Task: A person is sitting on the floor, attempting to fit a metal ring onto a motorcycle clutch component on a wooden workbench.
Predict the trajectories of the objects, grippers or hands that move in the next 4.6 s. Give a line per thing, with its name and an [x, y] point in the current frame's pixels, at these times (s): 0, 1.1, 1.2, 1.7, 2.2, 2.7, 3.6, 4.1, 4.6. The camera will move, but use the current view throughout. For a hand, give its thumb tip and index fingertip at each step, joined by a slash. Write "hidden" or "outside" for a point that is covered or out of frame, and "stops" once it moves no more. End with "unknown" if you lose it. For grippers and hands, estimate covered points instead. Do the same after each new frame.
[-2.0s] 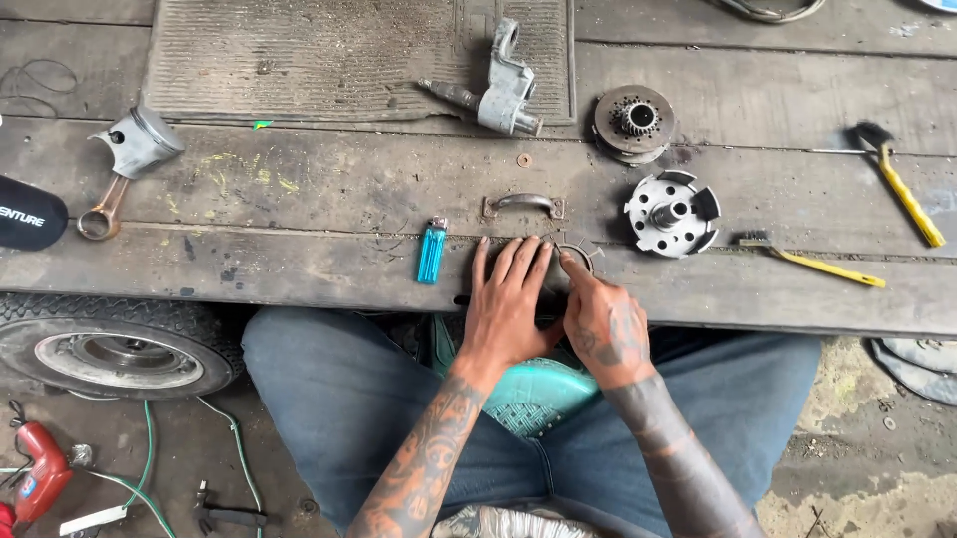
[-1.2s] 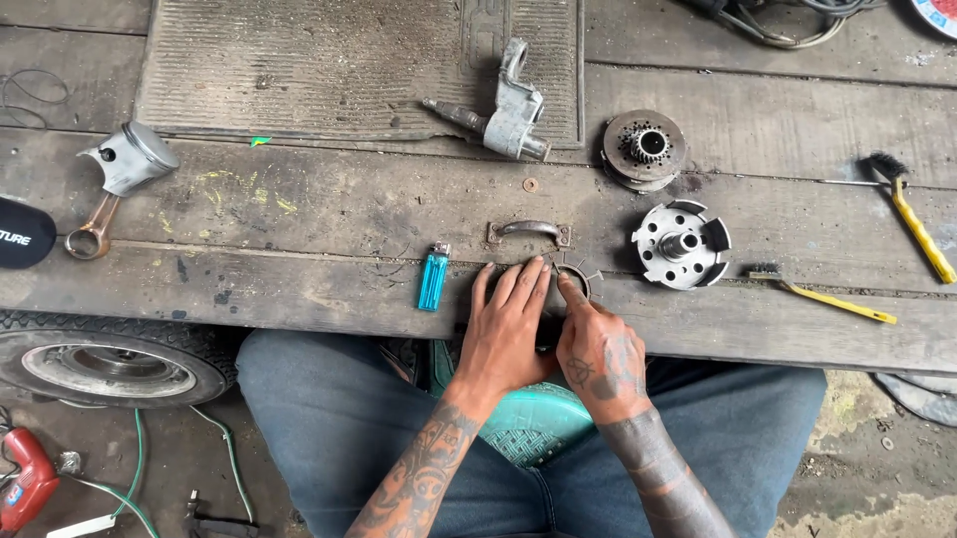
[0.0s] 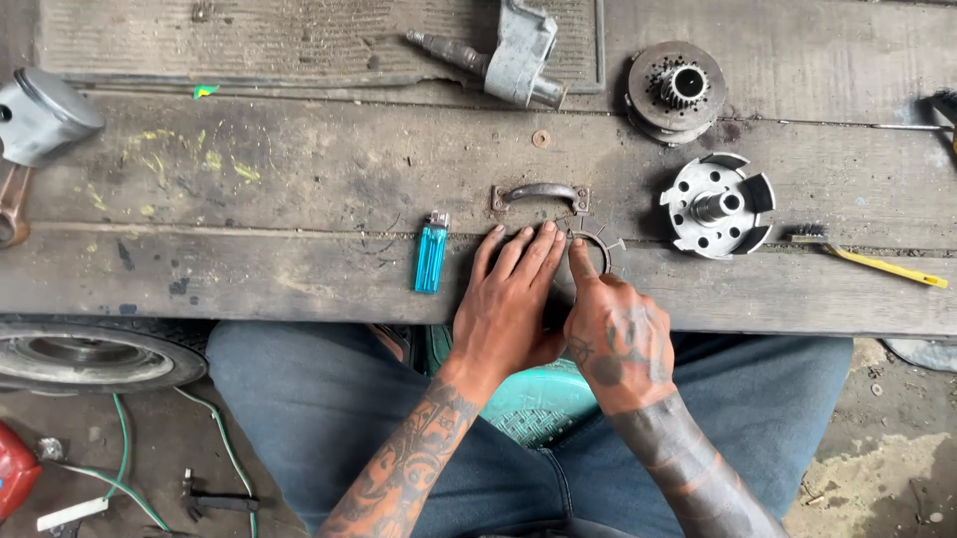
thin metal pick: [573, 236] [574, 239] [572, 234] [566, 227] [568, 229] [571, 236] [606, 236] [627, 237] [631, 249]
left hand: [557, 323]/[562, 234] [569, 321]/[563, 233] [555, 327]/[563, 235] [557, 321]/[560, 235] [569, 316]/[559, 238] [570, 321]/[564, 241] [577, 320]/[561, 242] [606, 306]/[592, 229] [598, 280]/[568, 218]
right hand: [591, 303]/[577, 243] [594, 304]/[575, 252] [592, 304]/[574, 244] [593, 294]/[571, 234] [590, 298]/[576, 235] [591, 305]/[580, 247] [591, 255]/[568, 221] [636, 274]/[626, 225] [636, 285]/[628, 237]

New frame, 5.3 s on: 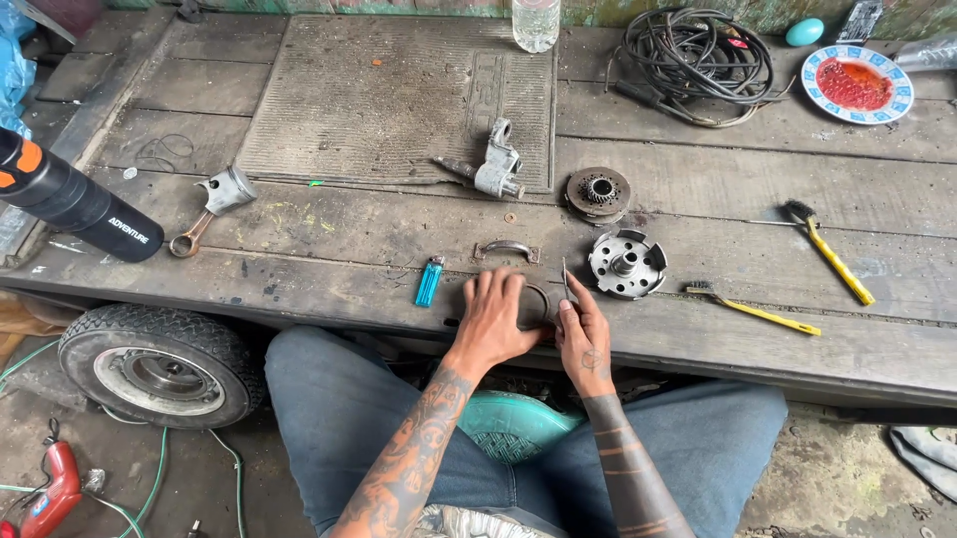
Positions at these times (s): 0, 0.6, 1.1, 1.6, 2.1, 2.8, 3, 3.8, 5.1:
tabbed clutch friction plate ring: [529, 303] [524, 302] [525, 299] [513, 292] [517, 291] [513, 287] [513, 280] [528, 281] [528, 283]
thin metal pick: [565, 278] [563, 277] [566, 277] [560, 279] [541, 282] [533, 279] [524, 286] [538, 293] [531, 277]
left hand: [541, 332]/[524, 286] [545, 333]/[518, 270] [533, 331]/[522, 281] [529, 319]/[504, 273] [509, 304]/[505, 266] [512, 325]/[493, 281] [500, 308]/[492, 278] [527, 310]/[517, 265] [519, 320]/[516, 264]
right hand: [566, 303]/[562, 275] [563, 303]/[560, 275] [565, 302]/[562, 275] [560, 303]/[560, 277] [527, 312]/[545, 280] [543, 304]/[539, 285] [536, 310]/[534, 292] [546, 316]/[544, 296] [536, 312]/[534, 287]

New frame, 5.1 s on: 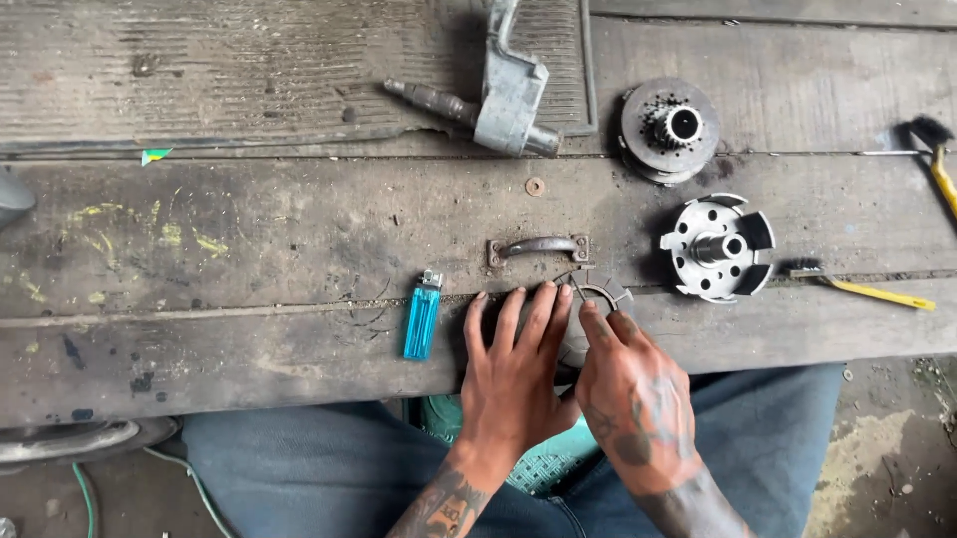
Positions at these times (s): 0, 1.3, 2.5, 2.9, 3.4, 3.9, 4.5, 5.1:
tabbed clutch friction plate ring: [588, 317] [596, 336] [589, 326] [590, 328] [587, 328] [589, 329] [594, 334] [590, 327]
thin metal pick: [579, 291] [627, 294] [576, 309] [574, 302] [566, 292] [609, 288] [574, 318] [574, 313]
left hand: [579, 374]/[566, 289] [604, 365]/[565, 276] [594, 383]/[558, 304] [593, 383]/[559, 306] [584, 397]/[561, 308] [612, 397]/[558, 281] [600, 401]/[578, 354] [595, 396]/[569, 340]
right hand: [598, 353]/[584, 304] [635, 336]/[633, 302] [599, 367]/[586, 324] [602, 362]/[581, 312] [592, 332]/[580, 304] [624, 332]/[617, 301] [601, 355]/[583, 331] [610, 362]/[587, 322]

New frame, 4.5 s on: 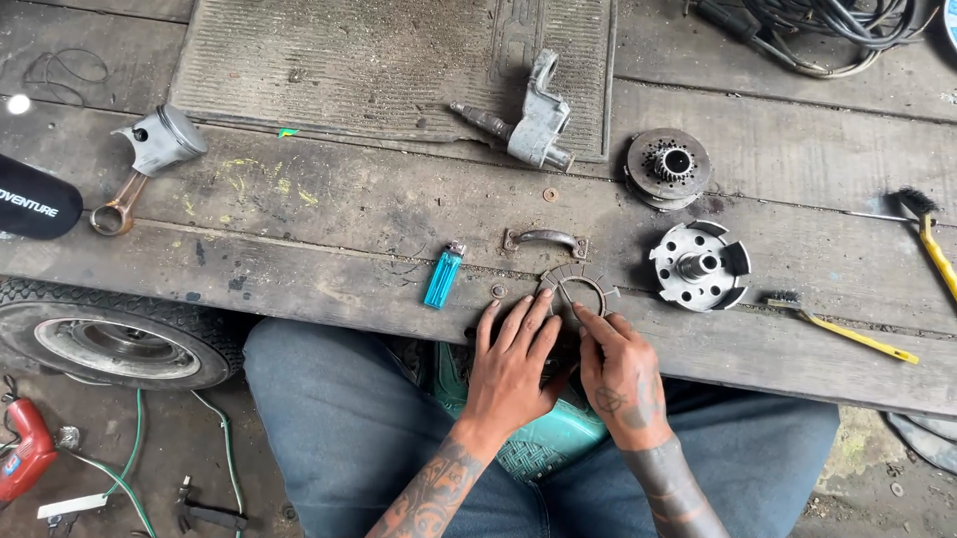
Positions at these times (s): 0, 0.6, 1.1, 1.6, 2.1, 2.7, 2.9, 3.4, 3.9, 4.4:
left hand: [575, 362]/[561, 316] [570, 355]/[557, 305] [574, 355]/[560, 307] [571, 353]/[562, 304] [561, 366]/[563, 317] [585, 348]/[556, 288] [583, 344]/[557, 287] [580, 333]/[558, 288] [577, 336]/[556, 289] [564, 345]/[551, 287]
right hand: [584, 331]/[572, 308] [591, 336]/[576, 300] [596, 335]/[577, 298] [594, 335]/[572, 303] [560, 302]/[552, 292] [594, 333]/[583, 302] [594, 333]/[582, 304] [594, 346]/[579, 299] [592, 341]/[575, 295] [590, 337]/[570, 295]

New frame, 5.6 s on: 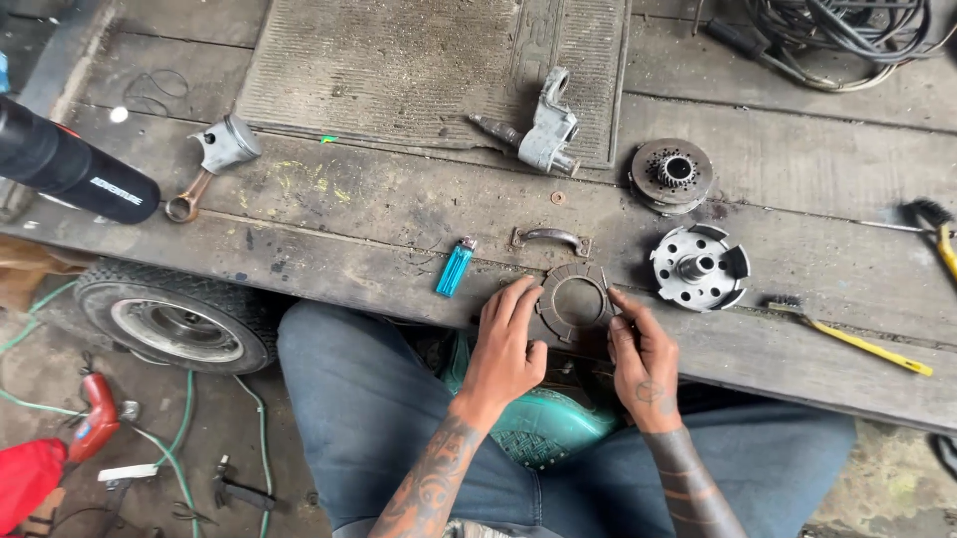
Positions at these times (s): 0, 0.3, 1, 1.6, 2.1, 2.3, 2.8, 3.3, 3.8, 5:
tabbed clutch friction plate ring: [576, 302] [581, 303] [576, 308] [574, 322] [576, 321] [577, 319] [575, 314] [579, 307] [579, 303] [579, 290]
thin metal pick: [606, 284] [609, 296] [613, 297] [613, 297] [612, 290] [612, 291] [607, 290] [585, 291] [583, 287] [579, 281]
left hand: [529, 346]/[543, 289] [551, 325]/[561, 265] [561, 348]/[554, 278] [529, 333]/[554, 287] [558, 373]/[555, 294] [551, 362]/[542, 301] [569, 357]/[550, 284] [570, 351]/[562, 277] [579, 346]/[562, 271] [569, 326]/[561, 262]
right hand: [615, 318]/[606, 291] [620, 327]/[610, 299] [620, 329]/[613, 300] [620, 327]/[613, 298] [618, 322]/[614, 293] [618, 322]/[615, 293] [612, 322]/[610, 292] [594, 333]/[589, 301] [596, 329]/[586, 297] [591, 316]/[587, 285]

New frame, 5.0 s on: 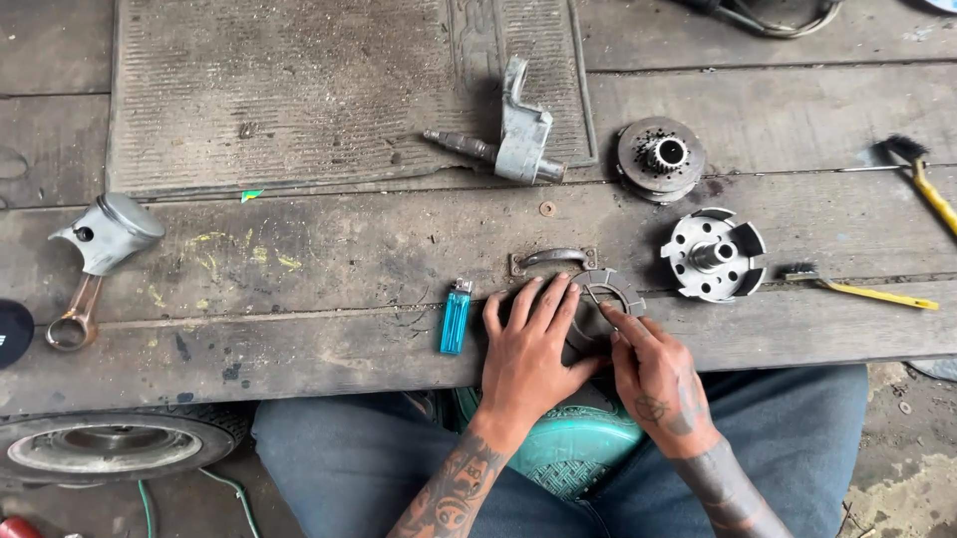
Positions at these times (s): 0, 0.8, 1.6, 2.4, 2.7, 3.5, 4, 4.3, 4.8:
thin metal pick: [595, 300] [593, 297] [593, 302] [594, 301] [593, 300] [592, 299] [592, 301] [615, 291] hidden
right hand: [620, 337]/[605, 303] [618, 343]/[602, 304] [614, 353]/[600, 309] [614, 353]/[603, 309] [613, 353]/[601, 309] [609, 358]/[600, 308] [607, 362]/[600, 309] [636, 347]/[628, 301] [915, 275]/[935, 240]

